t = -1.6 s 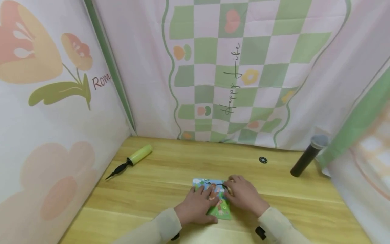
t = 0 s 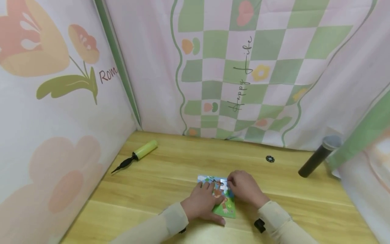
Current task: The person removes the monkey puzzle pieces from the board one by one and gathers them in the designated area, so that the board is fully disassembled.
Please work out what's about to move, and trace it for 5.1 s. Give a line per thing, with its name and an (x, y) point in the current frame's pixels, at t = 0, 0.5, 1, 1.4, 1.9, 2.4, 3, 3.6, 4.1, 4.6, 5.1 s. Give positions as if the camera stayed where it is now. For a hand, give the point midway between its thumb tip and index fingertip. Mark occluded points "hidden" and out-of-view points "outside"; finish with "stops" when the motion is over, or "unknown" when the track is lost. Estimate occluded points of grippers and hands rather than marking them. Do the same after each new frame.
blue corner puzzle piece with curved branch: (229, 186) (220, 185) (230, 186) (268, 190) (287, 194) stops
blue puzzle piece with monkey tail: (226, 174) (226, 174) (226, 174) (226, 174) (226, 174) (226, 174) (226, 174) (223, 180) (220, 180) stops
right hand: (236, 182) (231, 180) (244, 180) (280, 185) (300, 190) (298, 189) (263, 182) (227, 182) stops

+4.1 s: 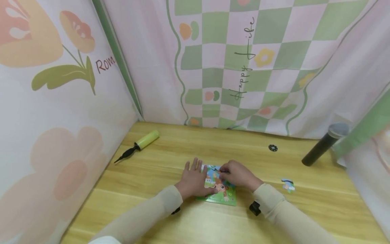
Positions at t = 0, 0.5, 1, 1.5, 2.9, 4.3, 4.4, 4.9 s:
blue puzzle piece with monkey tail: (218, 172) (218, 172) (218, 172) (218, 172) (266, 181) (264, 182) stops
right hand: (227, 174) (227, 172) (229, 172) (229, 170) (280, 179) (278, 178) (277, 177) (258, 169)

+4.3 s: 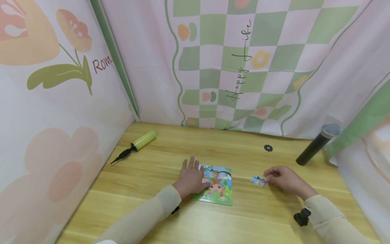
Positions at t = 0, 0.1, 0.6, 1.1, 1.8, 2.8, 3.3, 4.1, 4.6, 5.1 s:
monkey puzzle board: (214, 184) (214, 184) (214, 184) (214, 184) (214, 184) (214, 184) (214, 184) (210, 184) (201, 183) (198, 183)
blue corner puzzle piece with green leaves: hidden hidden (202, 171) (202, 171) (202, 171) (201, 172) (200, 172) (215, 166) (235, 175) (232, 177)
left hand: (216, 176) (216, 176) (210, 174) (207, 175) stops
right hand: (274, 177) (273, 176) (255, 168) (218, 170) (212, 171) (211, 169) (211, 169) (227, 161) (247, 170) (243, 173)

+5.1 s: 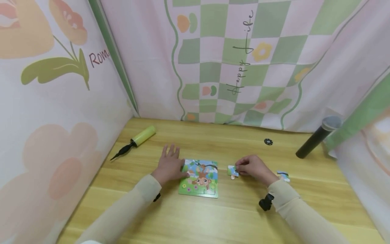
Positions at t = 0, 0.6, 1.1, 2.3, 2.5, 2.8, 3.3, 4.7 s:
green and blue puzzle piece with monkey eye: hidden hidden hidden (210, 178) (210, 178) (210, 177) (211, 177) (267, 182)
right hand: (244, 168) (243, 165) (228, 165) (221, 174) (221, 175) (221, 175) (220, 174) (280, 177)

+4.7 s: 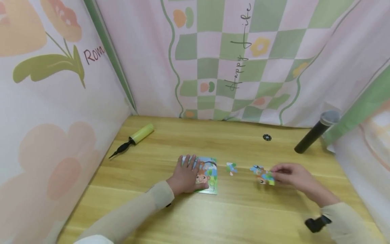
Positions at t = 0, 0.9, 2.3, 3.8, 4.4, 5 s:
green and blue puzzle piece with monkey eye: (266, 178) (287, 196) stops
right hand: (279, 173) (303, 192) (299, 187) (208, 166) stops

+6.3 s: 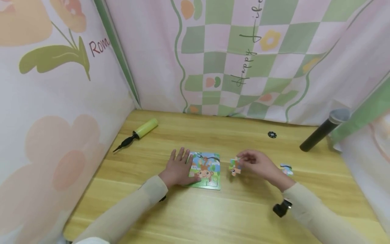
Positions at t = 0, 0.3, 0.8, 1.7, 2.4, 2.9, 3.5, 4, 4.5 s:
puzzle piece with monkey face: (235, 167) (258, 175) (269, 186) (267, 187) (267, 184) stops
right hand: (246, 160) (269, 168) (279, 177) (278, 177) (268, 163) (228, 158) (204, 166) stops

